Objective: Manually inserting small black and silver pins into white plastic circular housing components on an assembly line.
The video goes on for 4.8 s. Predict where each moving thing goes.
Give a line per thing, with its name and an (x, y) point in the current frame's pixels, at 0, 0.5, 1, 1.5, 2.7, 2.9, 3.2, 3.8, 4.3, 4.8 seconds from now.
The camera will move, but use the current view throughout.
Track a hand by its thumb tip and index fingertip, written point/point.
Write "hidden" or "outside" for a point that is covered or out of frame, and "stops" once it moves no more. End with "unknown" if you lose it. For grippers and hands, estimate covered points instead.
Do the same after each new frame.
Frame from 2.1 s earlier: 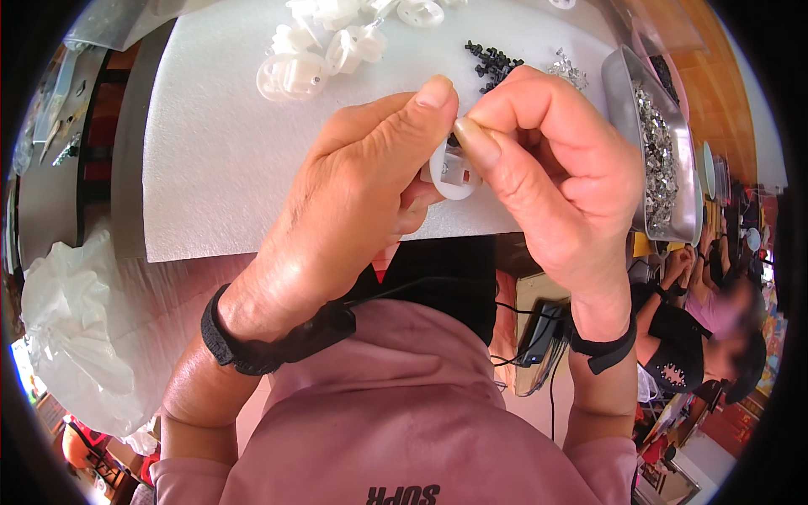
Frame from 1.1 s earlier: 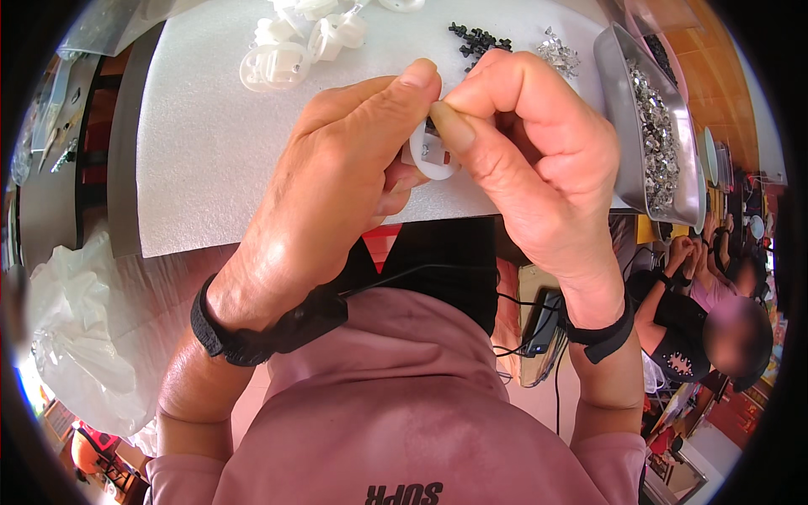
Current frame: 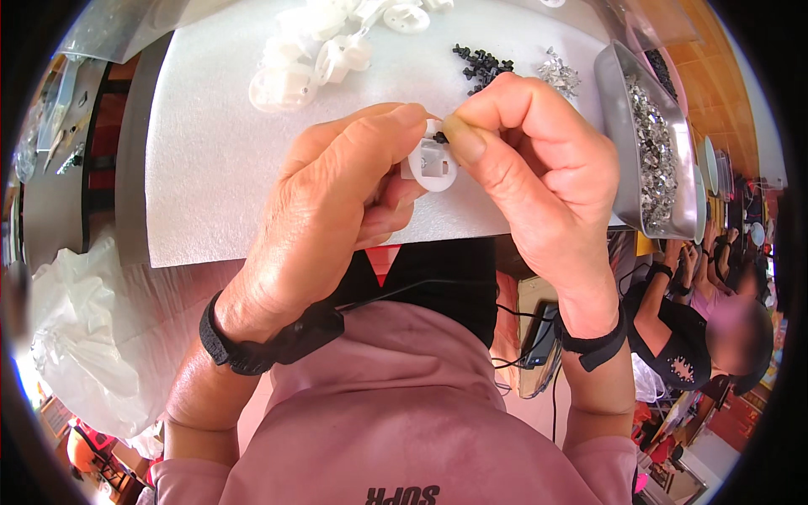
white round plastic housing: (432, 162) (436, 170) (438, 170) (439, 165) (450, 190) (447, 193) (447, 194) (445, 193) (445, 187) (447, 183)
small black plastic pin: (439, 138) (443, 144) (445, 144) (445, 139) (454, 165) (450, 169) (451, 169) (455, 165) (448, 160) (447, 160)
left hand: (407, 114)/(416, 175) (416, 141)/(450, 130) (411, 117)/(451, 150) (417, 113)/(454, 151) (422, 165)/(451, 170) (421, 157)/(446, 174) (423, 153)/(448, 174) (434, 157)/(452, 172) (429, 147)/(450, 168) (432, 143)/(452, 175)
right hand: (460, 139)/(462, 141) (459, 145)/(464, 142) (465, 146)/(467, 141) (463, 139)/(470, 130) (466, 162)/(481, 157) (459, 165)/(479, 163) (459, 167)/(480, 172) (469, 173)/(480, 161) (474, 167)/(479, 161) (475, 163)/(475, 151)

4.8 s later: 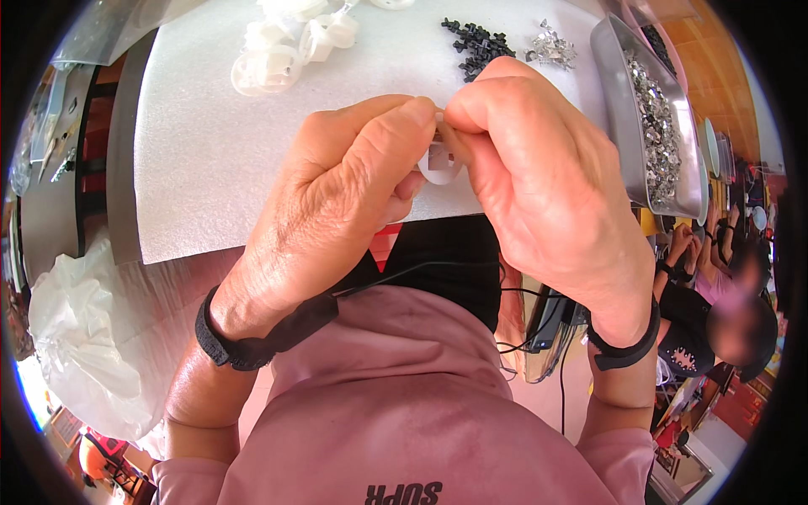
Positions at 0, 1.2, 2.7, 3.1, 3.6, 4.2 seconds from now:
white round plastic housing: (439, 158) (433, 147) (420, 131) (421, 126) (415, 132) (413, 139)
small black plastic pin: (438, 134) (440, 125) (413, 105) (413, 98) (407, 108) (406, 111)
left hand: (420, 114)/(445, 150) (408, 88)/(434, 165) (393, 74)/(364, 159) (383, 67)/(392, 145) (368, 69)/(394, 151) (362, 86)/(405, 146)
right hand: (469, 137)/(467, 122) (476, 138)/(477, 127) (450, 114)/(448, 104) (450, 91)/(458, 87) (460, 115)/(463, 98) (426, 104)/(440, 106)

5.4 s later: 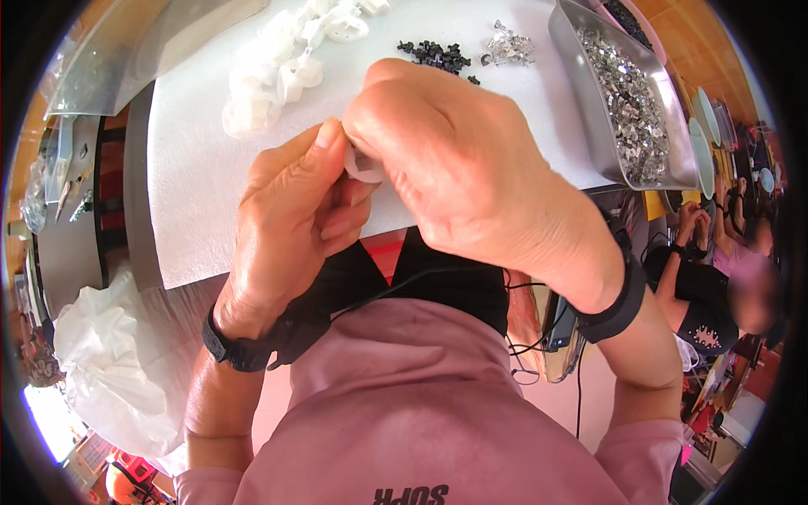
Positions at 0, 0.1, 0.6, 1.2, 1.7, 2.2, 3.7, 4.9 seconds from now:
white round plastic housing: (362, 163) (373, 164) (371, 152) (368, 147) (363, 140) (365, 144) (366, 142) (368, 138)
left hand: (325, 117)/(364, 172) (329, 118)/(374, 171) (334, 116)/(390, 154) (326, 112)/(391, 139) (325, 120)/(386, 125) (333, 132)/(386, 119) (337, 124)/(393, 128) (336, 120)/(388, 130)
right hand: (394, 145)/(379, 146) (406, 149)/(383, 144) (396, 188)/(381, 145) (396, 184)/(372, 147) (375, 137)/(379, 140) (377, 147)/(377, 145) (389, 149)/(394, 153) (381, 132)/(392, 138)

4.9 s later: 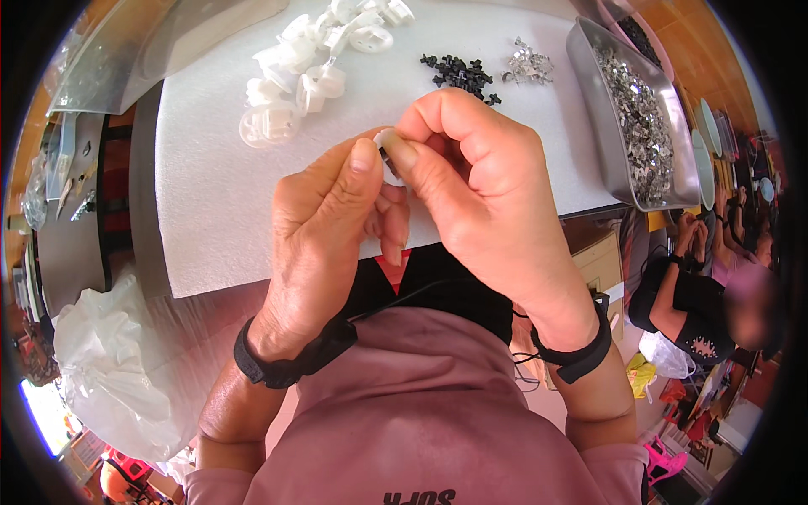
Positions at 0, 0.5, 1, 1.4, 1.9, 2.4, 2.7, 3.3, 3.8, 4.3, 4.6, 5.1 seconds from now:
white round plastic housing: (390, 155) (393, 153) (389, 151) (390, 156) (390, 156) (383, 164) (390, 161) (387, 162) (397, 173) (394, 158) (396, 151) (395, 163)
left hand: (360, 137)/(407, 146) (369, 134)/(415, 143) (364, 135)/(411, 141) (372, 138)/(416, 141) (372, 140)/(413, 138) (362, 147)/(406, 144) (335, 133)/(408, 156) (333, 137)/(399, 170) (360, 146)/(415, 161) (359, 140)/(412, 135) (360, 148)/(396, 121) (376, 166)/(406, 132)
right hand: (403, 150)/(415, 156) (411, 138)/(420, 150) (407, 136)/(413, 142) (412, 138)/(414, 145) (411, 142)/(413, 149) (411, 144)/(417, 147) (466, 133)/(459, 144) (401, 160)/(421, 165) (402, 166)/(420, 172) (421, 154)/(424, 139) (407, 186)/(406, 151) (419, 163)/(418, 161)

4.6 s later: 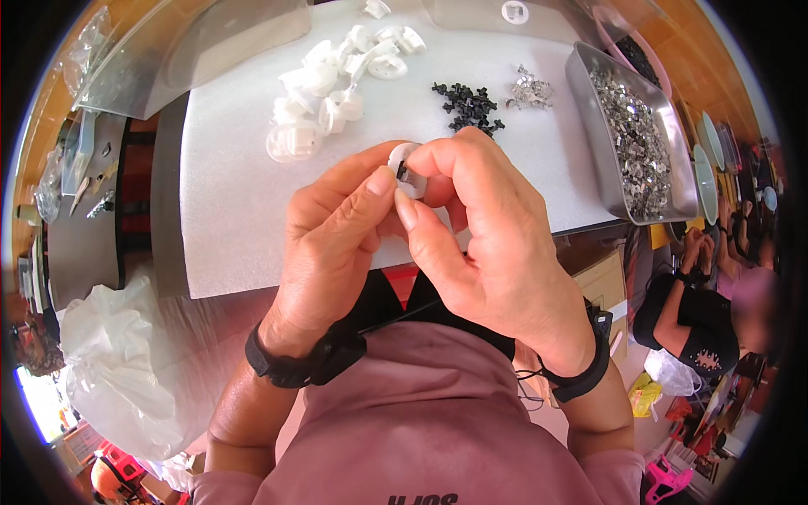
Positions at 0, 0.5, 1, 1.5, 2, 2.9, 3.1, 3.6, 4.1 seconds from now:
left hand: (376, 167)/(407, 144) (390, 183)/(417, 154) (392, 183)/(419, 155) (390, 184)/(418, 153) (375, 174)/(423, 158) (373, 159)/(418, 149) (383, 170)/(419, 155) (395, 166)/(422, 158) (385, 164)/(425, 149)
right hand: (417, 201)/(416, 170) (427, 181)/(427, 179) (429, 186)/(428, 185) (430, 187)/(426, 185) (466, 145)/(457, 156) (418, 165)/(432, 181) (425, 166)/(442, 188) (422, 172)/(434, 186) (438, 160)/(445, 180)

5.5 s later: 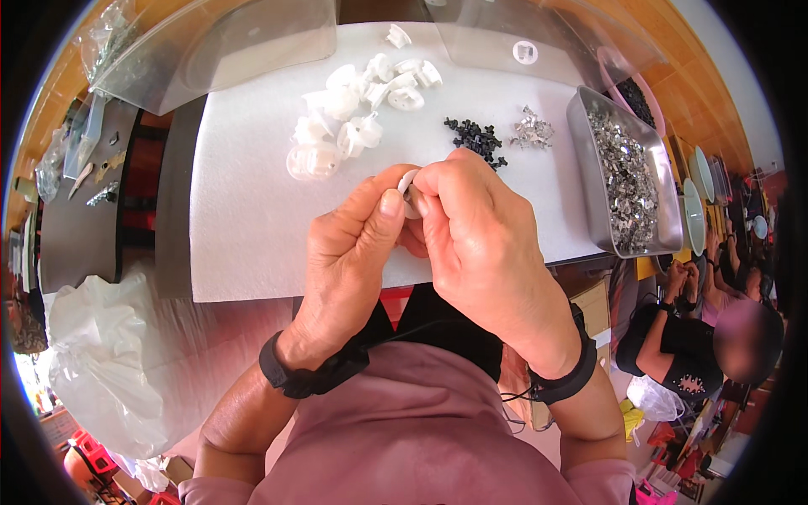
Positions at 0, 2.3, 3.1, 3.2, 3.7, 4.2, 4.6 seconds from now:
white round plastic housing: (410, 193) outside (515, 30) stops
white round plastic housing: (366, 131) (366, 131) (366, 131) (366, 131) (366, 131) (388, 157) (410, 183)
left hand: (396, 193)/(423, 170) outside unknown
right hand: (431, 196)/(429, 191) (552, 241)/(553, 220) (494, 190)/(487, 168) (485, 184)/(478, 161) (394, 158)/(386, 125) (384, 166)/(385, 138) (401, 214)/(419, 181)

